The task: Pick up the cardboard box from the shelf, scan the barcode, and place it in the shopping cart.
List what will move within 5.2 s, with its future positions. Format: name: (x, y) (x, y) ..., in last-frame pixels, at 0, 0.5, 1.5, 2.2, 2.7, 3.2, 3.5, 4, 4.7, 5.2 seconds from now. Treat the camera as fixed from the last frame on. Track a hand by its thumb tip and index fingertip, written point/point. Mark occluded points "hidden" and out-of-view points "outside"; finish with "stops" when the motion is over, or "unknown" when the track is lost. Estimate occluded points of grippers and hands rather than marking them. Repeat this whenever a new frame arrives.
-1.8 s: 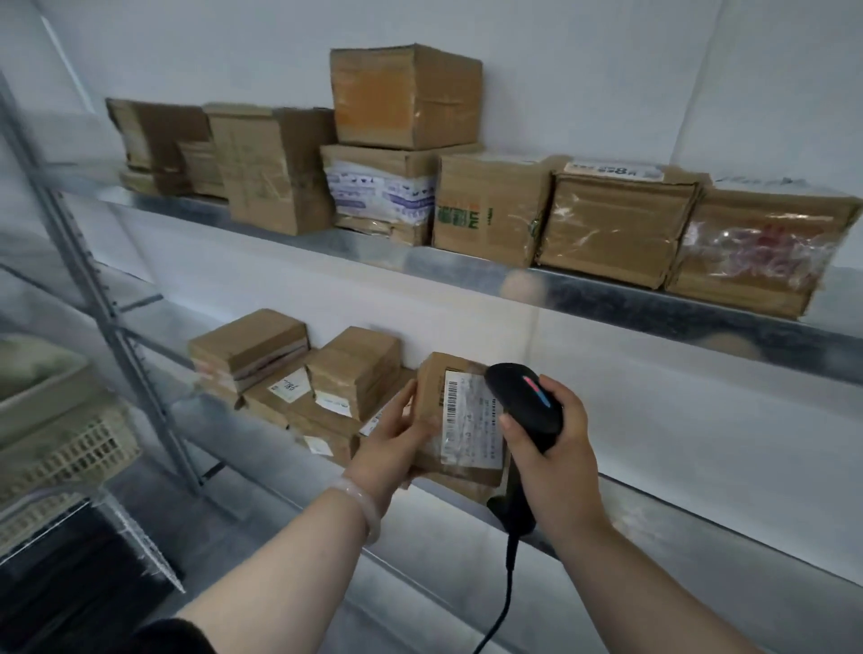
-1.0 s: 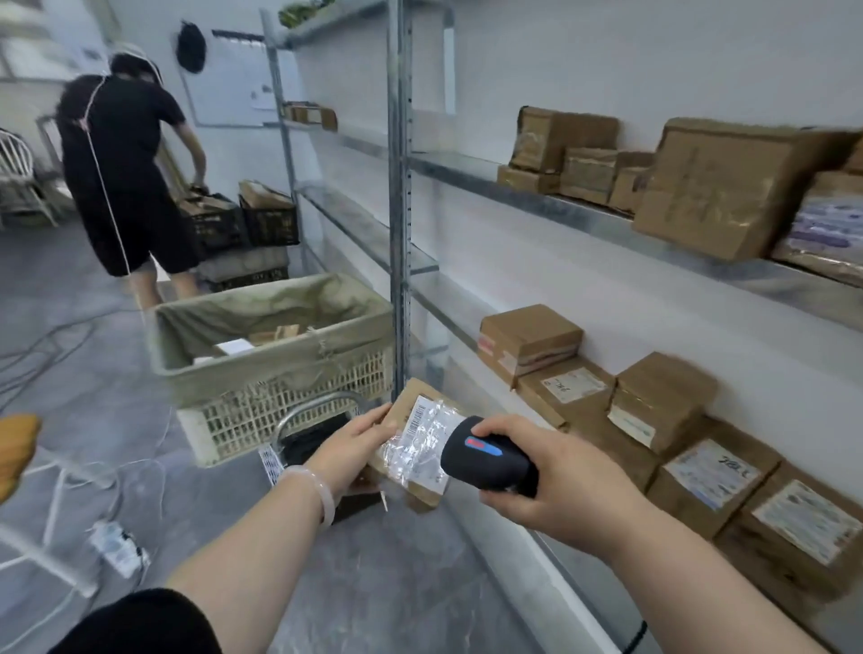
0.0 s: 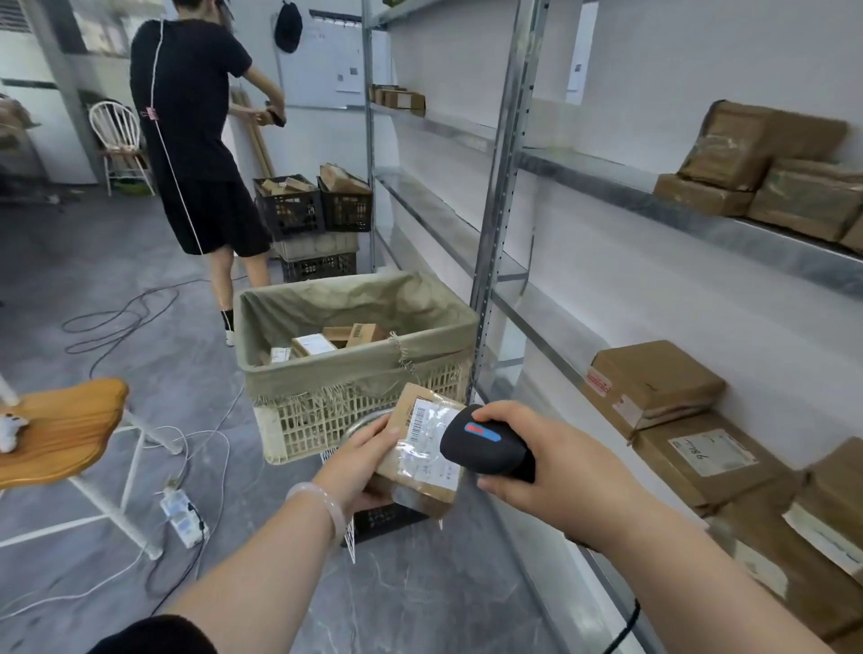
black handheld barcode scanner: (491, 448) (466, 332) (400, 267) (548, 297) outside hidden hidden hidden hidden hidden
small box with glossy taped label: (423, 448) (422, 331) (367, 255) (364, 281) hidden hidden hidden hidden hidden hidden
left hand: (399, 431)/(402, 417) (393, 334)/(395, 334) (369, 282)/(357, 262) (530, 297)/(539, 266) outside unknown
right hand: (477, 482)/(475, 416) (446, 339)/(458, 309) (387, 270)/(401, 252) (533, 296)/(561, 276) outside unknown

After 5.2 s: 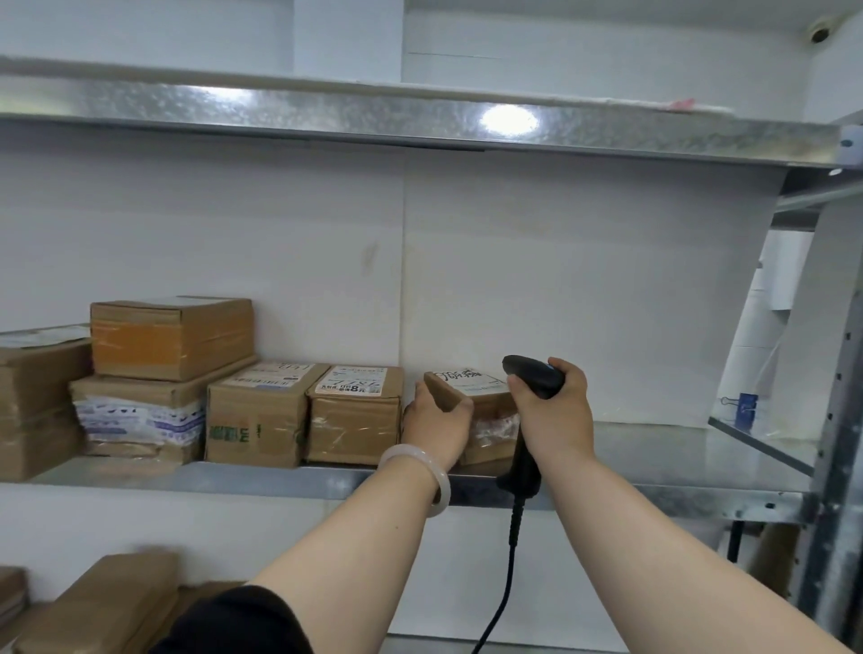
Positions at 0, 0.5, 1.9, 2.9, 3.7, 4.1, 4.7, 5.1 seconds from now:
black handheld barcode scanner: (533, 398) (554, 404) outside hidden hidden hidden hidden hidden
taped box with scribbled label: (479, 415) (490, 422) outside hidden hidden hidden hidden hidden
left hand: (470, 400)/(425, 374) (465, 391)/(463, 377) outside unknown
right hand: (516, 375)/(549, 357) (537, 379)/(570, 362) outside unknown

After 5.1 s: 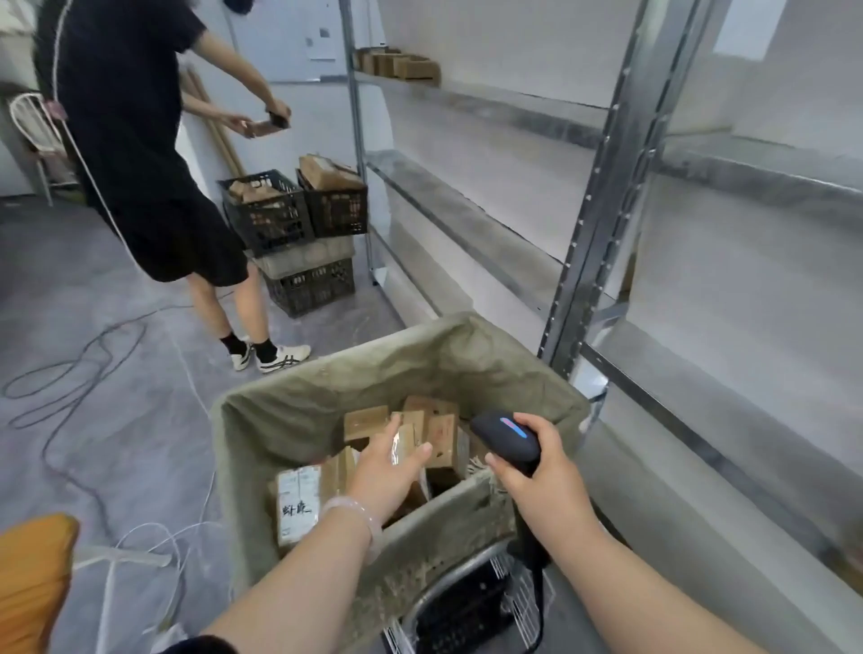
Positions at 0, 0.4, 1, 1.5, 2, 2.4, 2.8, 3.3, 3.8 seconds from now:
black handheld barcode scanner: (512, 452) outside hidden hidden hidden hidden hidden hidden hidden
left hand: (430, 440)/(401, 410) (729, 523)/(688, 443) unknown
right hand: (486, 458)/(511, 420) (813, 580)/outside unknown

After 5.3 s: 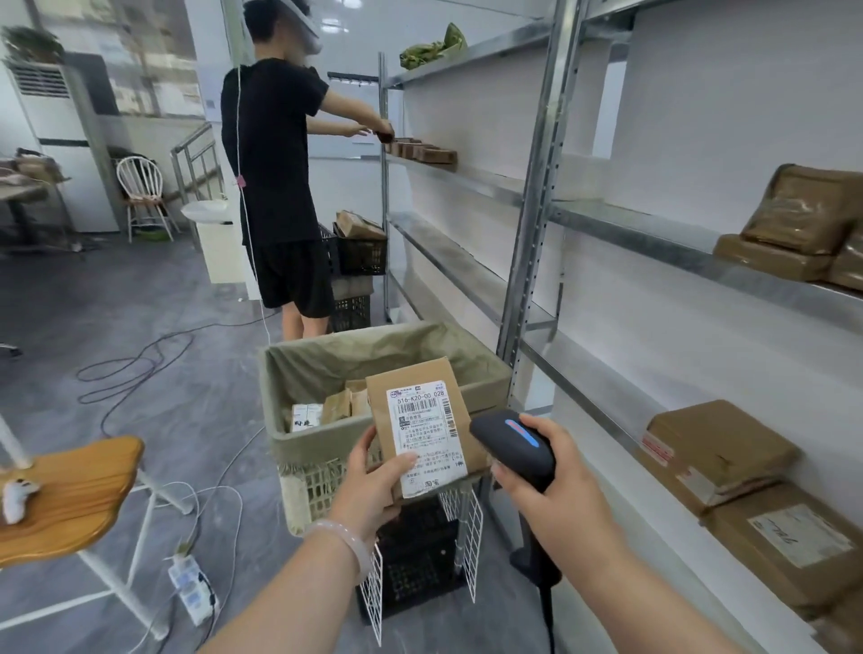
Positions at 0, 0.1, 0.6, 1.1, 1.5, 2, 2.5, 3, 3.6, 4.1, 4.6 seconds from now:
black handheld barcode scanner: (519, 461) (502, 438) (467, 358) (386, 340) (368, 328) (524, 325) outside hidden hidden hidden hidden
cardboard box with printed white label: (423, 429) (417, 422) (403, 379) (341, 378) (302, 400) stops
left hand: (414, 461)/(384, 428) (407, 446)/(383, 420) (410, 376)/(386, 371) (354, 354)/(331, 343) (339, 343)/(323, 326) (500, 332)/(501, 297) outside unknown
right hand: (493, 471)/(517, 422) (476, 448)/(501, 402) (450, 361)/(466, 334) (373, 345)/(382, 322) (356, 331)/(369, 310) (508, 323)/(533, 302) outside unknown

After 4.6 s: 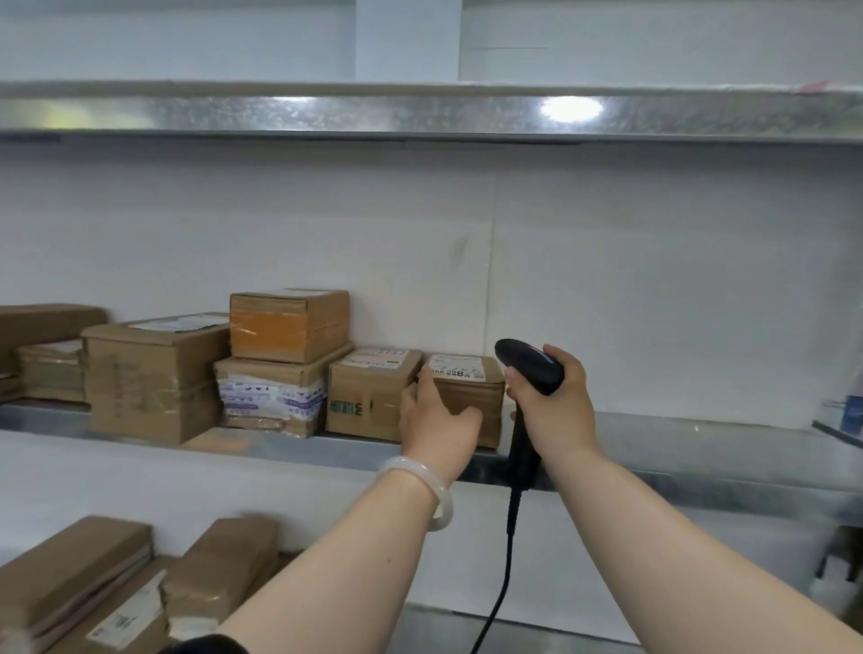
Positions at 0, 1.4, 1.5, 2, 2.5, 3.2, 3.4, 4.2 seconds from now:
black handheld barcode scanner: (529, 386) (377, 461) (284, 492) outside hidden outside outside outside
cardboard box with large 7786 on label: (464, 398) (293, 401) (202, 434) outside outside outside outside hidden
left hand: (474, 408)/(433, 360) (223, 443)/(248, 404) (118, 471)/(148, 439) outside unknown
right hand: (507, 369)/(540, 345) (341, 463)/(402, 398) (243, 508)/(307, 426) outside unknown

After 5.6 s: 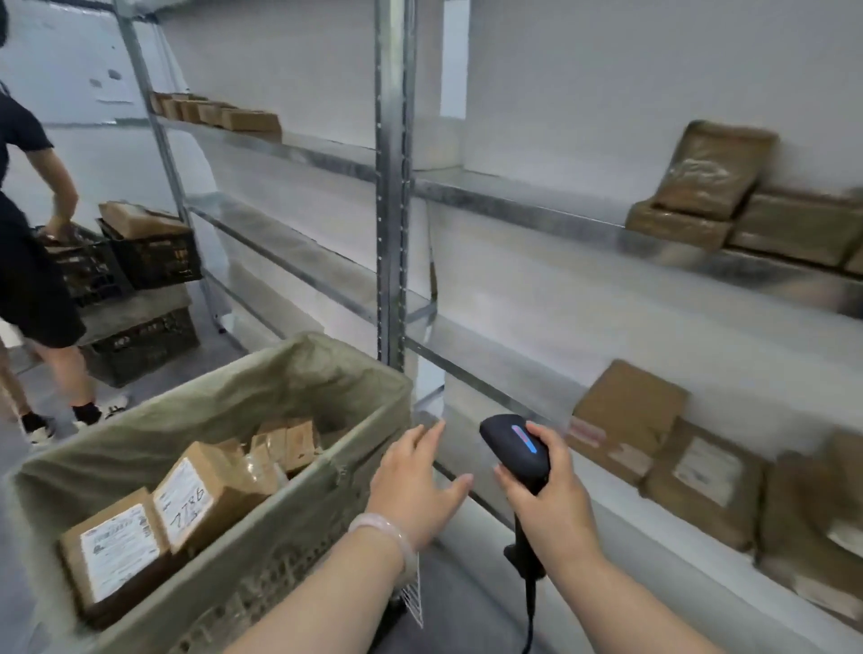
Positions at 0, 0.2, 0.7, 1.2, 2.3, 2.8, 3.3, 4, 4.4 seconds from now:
black handheld barcode scanner: (519, 464) (669, 503) outside outside outside outside outside (620, 565) (564, 546)
long narrow box marked 7786: outside outside outside outside outside outside outside (449, 480) (377, 470)
left hand: (471, 468)/(440, 411) (606, 488)/(576, 421) outside outside outside outside outside/(859, 604) (460, 565)/(415, 496) (399, 537)/(343, 493)
right hand: (493, 469)/(521, 428) (634, 502)/(676, 461) outside outside outside outside outside (585, 584)/(607, 510) (544, 576)/(547, 507)

